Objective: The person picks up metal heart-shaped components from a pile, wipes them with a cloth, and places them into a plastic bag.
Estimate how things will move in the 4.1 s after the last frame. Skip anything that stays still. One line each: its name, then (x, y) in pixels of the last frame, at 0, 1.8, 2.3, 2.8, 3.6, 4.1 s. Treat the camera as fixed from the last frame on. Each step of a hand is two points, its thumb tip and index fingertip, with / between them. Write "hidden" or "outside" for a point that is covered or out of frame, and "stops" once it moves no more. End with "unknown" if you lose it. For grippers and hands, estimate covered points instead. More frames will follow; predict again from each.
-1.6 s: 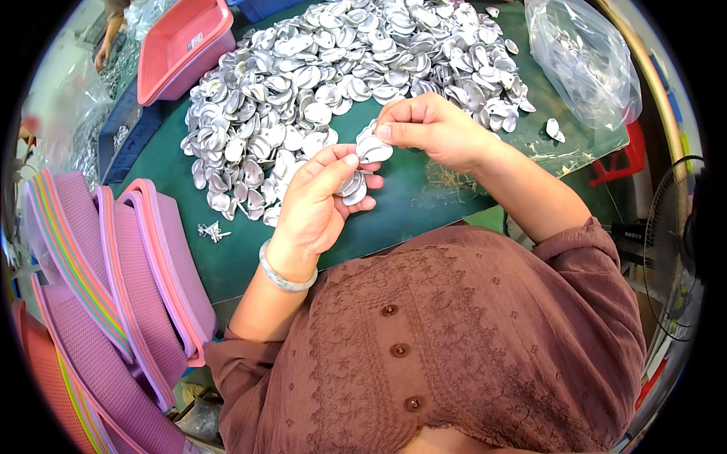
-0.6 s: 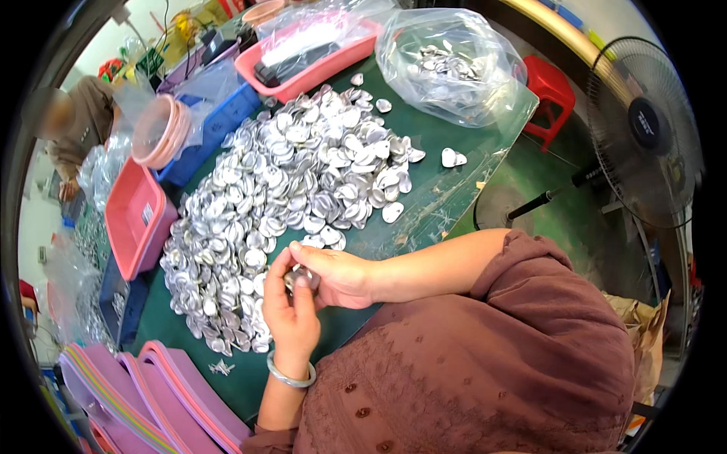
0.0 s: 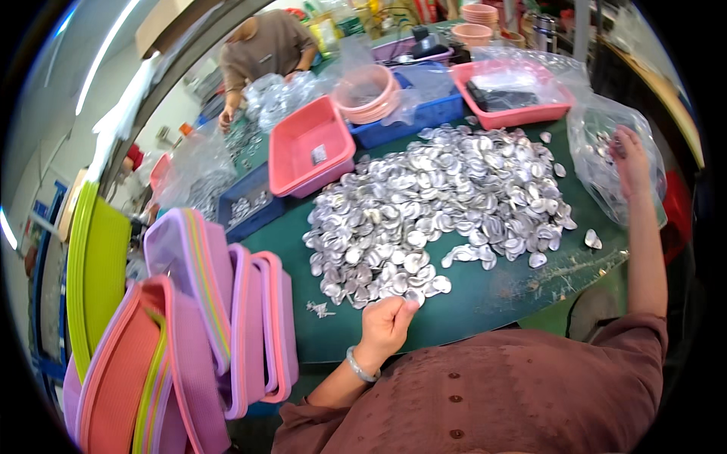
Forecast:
white tissue cloth: hidden hidden hidden hidden (363, 334) (403, 306)
left hand: (416, 305)/(411, 311) (357, 363)/(348, 360) (360, 362)/(354, 359) (368, 375)/(360, 372) (347, 363)/(352, 336) (371, 337)/(377, 320)
right hand: (623, 133)/(616, 129) (557, 236)/(556, 223) (544, 243)/(542, 230) (526, 241)/(518, 230) (443, 310)/(438, 306) (433, 287)/(408, 263)

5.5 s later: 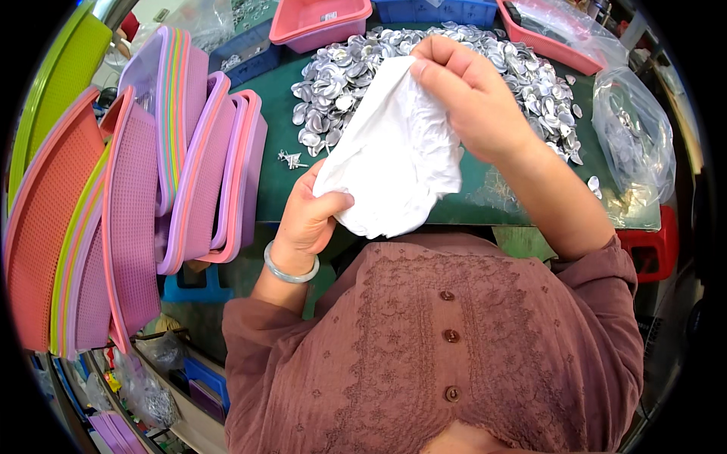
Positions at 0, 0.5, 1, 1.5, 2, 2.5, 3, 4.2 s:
white tissue cloth: (392, 153) (372, 137) (372, 126) (379, 123) (387, 150) (366, 157) (328, 184) (484, 143)
left hand: (351, 198)/(359, 155) (334, 214)/(369, 139) (346, 195)/(370, 146) (339, 211)/(364, 150) (355, 195)/(372, 165) (353, 179)/(371, 137) (288, 199)/(332, 176) (338, 295)/(344, 291)
right hand: (411, 69)/(402, 79) (336, 32)/(321, 46) outside/(301, 23) outside (369, 71)/(373, 79) (376, 168)/(363, 145) (388, 186)/(363, 187) (518, 147)/(505, 133)

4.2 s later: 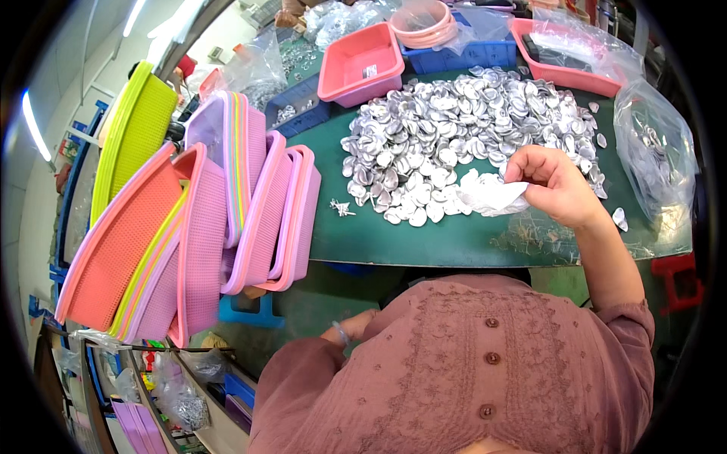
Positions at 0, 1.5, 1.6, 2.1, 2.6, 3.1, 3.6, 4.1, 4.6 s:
white tissue cloth: (494, 194) (495, 230) (485, 224) (403, 190) (395, 169) (411, 251) (478, 390) hidden hidden
left hand: (381, 330)/(387, 327) (375, 292)/(374, 287) (374, 296)/(373, 291) (371, 273)/(367, 223) (343, 175)/(328, 142) (368, 277)/(361, 257) (261, 426)/(281, 416) (317, 401)/(360, 432) (385, 420)/(413, 443)
right hand: (527, 194)/(511, 183) (532, 206)/(531, 229) (526, 190)/(521, 216) (440, 166)/(423, 160) (461, 161)/(444, 140) (535, 269)/(523, 197) (614, 394)/(575, 405) (582, 373)/(555, 404) (561, 348)/(549, 368)

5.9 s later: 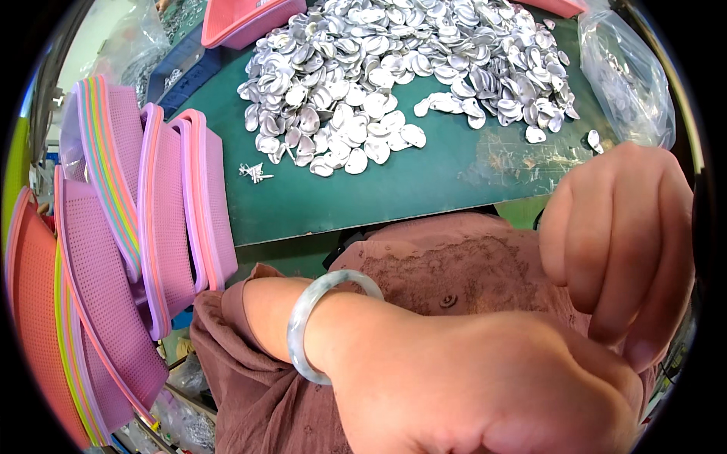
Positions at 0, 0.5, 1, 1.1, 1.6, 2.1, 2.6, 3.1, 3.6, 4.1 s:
white tissue cloth: hidden hidden hidden hidden (626, 409) (428, 106) (424, 90) (464, 121) (607, 277) hidden
left hand: outside outside outside/(585, 447) outside/(589, 444) (525, 448)/(610, 394) (412, 95)/(416, 63) (375, 119)/(382, 88) (364, 129)/(391, 74) unknown
right hand: (634, 339)/(625, 356) (641, 321)/(629, 340) (630, 327)/(626, 333) (628, 332)/(626, 338) (625, 334)/(612, 342) (492, 117)/(421, 24) (469, 108)/(440, 77) (514, 137)/(522, 135) unknown

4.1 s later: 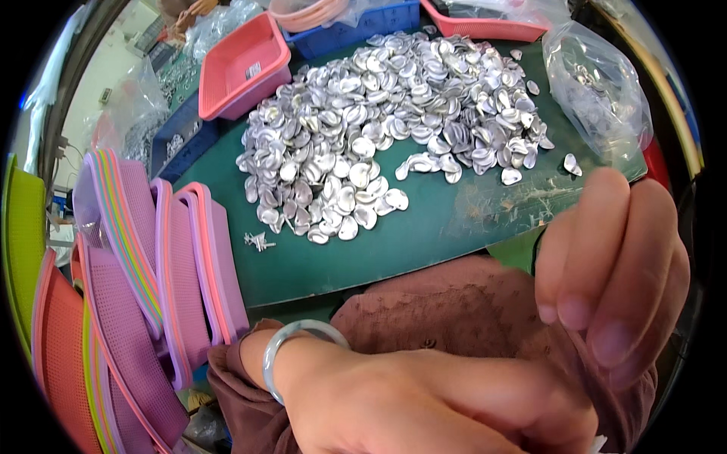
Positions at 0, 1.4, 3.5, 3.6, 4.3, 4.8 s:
white tissue cloth: (598, 444) hidden hidden hidden (366, 167) hidden
left hand: outside outside (436, 290)/(413, 310) (432, 266)/(406, 284) (309, 176)/(348, 146) unknown
right hand: (609, 356)/(600, 370) (545, 318)/(549, 320) (504, 296)/(506, 286) (507, 292)/(507, 280) (409, 180)/(394, 168) unknown

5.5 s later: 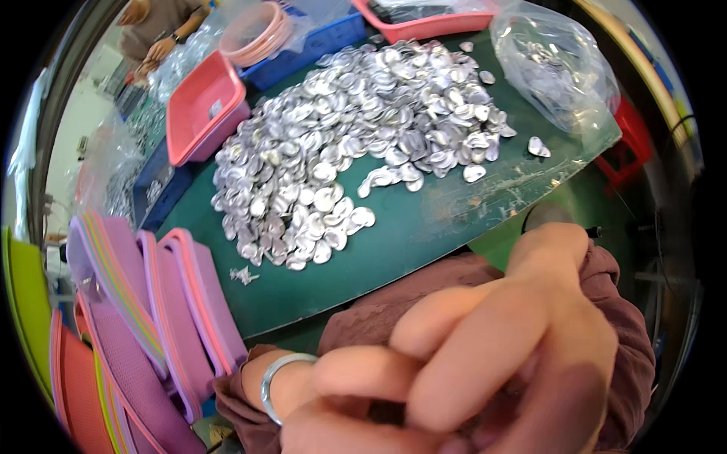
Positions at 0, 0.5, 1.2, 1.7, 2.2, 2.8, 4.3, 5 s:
white tissue cloth: hidden hidden (424, 428) (318, 178) hidden hidden (530, 408) hidden
left hand: outside outside (369, 339)/(347, 326) (308, 210)/(316, 172) outside outside (377, 276)/(375, 251) (352, 275)/(351, 258)
right hand: (379, 368)/(397, 360) (384, 352)/(446, 344) (385, 329)/(384, 319) (370, 188)/(334, 157) (489, 432)/(456, 417) (532, 380)/(522, 353) (526, 437)/(539, 453) (612, 425)/(625, 434)

